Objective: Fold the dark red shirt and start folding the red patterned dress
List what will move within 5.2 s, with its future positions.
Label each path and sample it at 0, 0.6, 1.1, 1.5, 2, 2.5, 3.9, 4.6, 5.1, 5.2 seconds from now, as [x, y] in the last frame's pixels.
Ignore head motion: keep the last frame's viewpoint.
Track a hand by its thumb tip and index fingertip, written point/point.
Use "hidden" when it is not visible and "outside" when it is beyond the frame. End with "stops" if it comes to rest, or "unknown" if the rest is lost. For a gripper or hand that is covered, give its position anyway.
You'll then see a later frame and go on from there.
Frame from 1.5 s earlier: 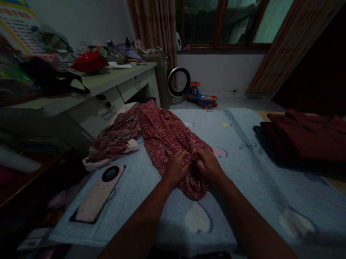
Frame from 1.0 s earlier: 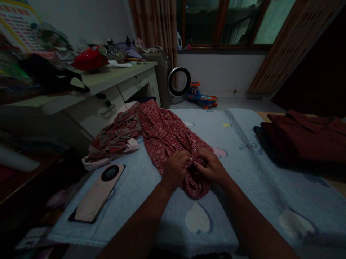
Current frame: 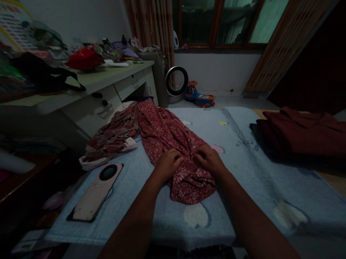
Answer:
left hand: [182, 159]/[183, 161] [181, 152]/[186, 151] [179, 145]/[185, 143] [177, 147]/[184, 144] [183, 146]/[188, 146] [181, 146]/[187, 144] [183, 149]/[187, 147] [183, 149]/[188, 148] [180, 149]/[187, 147] [180, 149]/[186, 147]
right hand: [197, 156]/[195, 157] [195, 151]/[191, 150] [189, 146]/[185, 145] [189, 149]/[186, 147] [190, 145]/[187, 145] [189, 146]/[185, 146] stops

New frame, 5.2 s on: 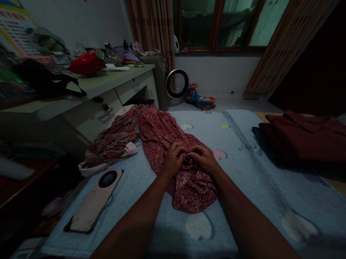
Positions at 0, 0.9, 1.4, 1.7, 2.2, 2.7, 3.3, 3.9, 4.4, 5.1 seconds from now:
left hand: [182, 154]/[188, 152] [183, 154]/[185, 149] [186, 153]/[189, 151] [186, 154]/[189, 151] [187, 154]/[190, 153] stops

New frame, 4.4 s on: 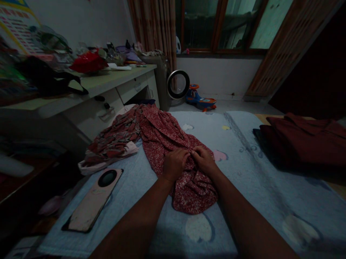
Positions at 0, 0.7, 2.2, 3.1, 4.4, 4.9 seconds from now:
red patterned dress: [174, 145] [173, 144] [175, 149] [177, 152] stops
left hand: [189, 154]/[190, 154] [190, 156]/[190, 154] [196, 165]/[194, 164] [206, 176]/[206, 176] [183, 162]/[186, 157] [193, 161]/[197, 159]
right hand: [191, 151]/[192, 155] [190, 152]/[192, 156] [198, 149]/[197, 147] [206, 151]/[204, 146] [207, 144]/[205, 147] [217, 149]/[216, 148]

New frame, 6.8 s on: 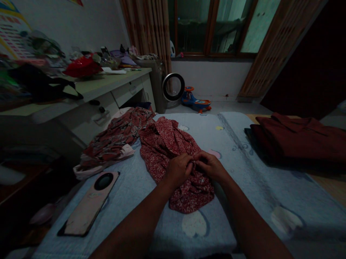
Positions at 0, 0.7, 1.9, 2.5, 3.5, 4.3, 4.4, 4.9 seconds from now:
left hand: [191, 164]/[194, 161] [191, 164]/[194, 163] [191, 164]/[192, 164] [192, 164]/[192, 164] [185, 164]/[189, 163] [170, 150]/[176, 147] [170, 149]/[175, 145] [183, 155]/[189, 153]
right hand: [196, 162]/[194, 160] [195, 165]/[194, 161] [196, 165]/[193, 161] [196, 164]/[194, 161] [198, 168]/[196, 162] [196, 155]/[190, 149] [198, 153]/[193, 148] [203, 155]/[203, 151]

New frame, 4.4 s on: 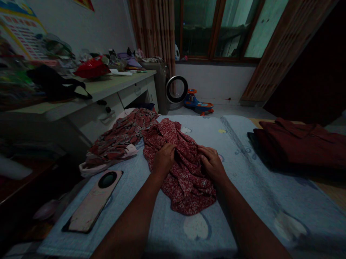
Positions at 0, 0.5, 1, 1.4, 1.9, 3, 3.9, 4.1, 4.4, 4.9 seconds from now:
left hand: [173, 150]/[178, 147] [186, 157]/[192, 155] [182, 161]/[192, 152] [187, 156]/[192, 156] [189, 159]/[195, 159] [191, 162]/[195, 162] [192, 160]/[192, 162] [192, 160]/[195, 160] stops
right hand: [201, 155]/[196, 150] [207, 157]/[206, 153] [198, 161]/[193, 157] [198, 163]/[192, 162] [200, 157]/[199, 156] [197, 160]/[196, 159] stops

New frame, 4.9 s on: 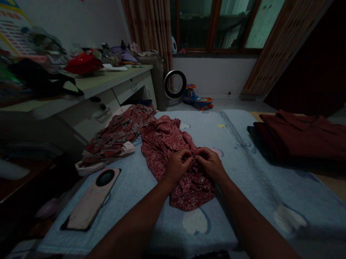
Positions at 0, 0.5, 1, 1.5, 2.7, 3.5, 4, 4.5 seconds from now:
red patterned dress: [174, 149] [173, 149] [173, 149] [173, 150] [174, 158] [176, 158] [175, 154] [175, 154]
left hand: [192, 158]/[193, 157] [192, 159]/[194, 158] [191, 157]/[192, 157] [193, 155]/[191, 158] [173, 203]/[180, 186] [164, 174]/[169, 175] [149, 159]/[155, 156] unknown
right hand: [195, 157]/[195, 155] [194, 156]/[195, 155] [194, 157]/[195, 154] [194, 156]/[196, 154] [203, 155]/[200, 155] [220, 166]/[218, 167] [227, 156]/[228, 150] [214, 166]/[208, 160]

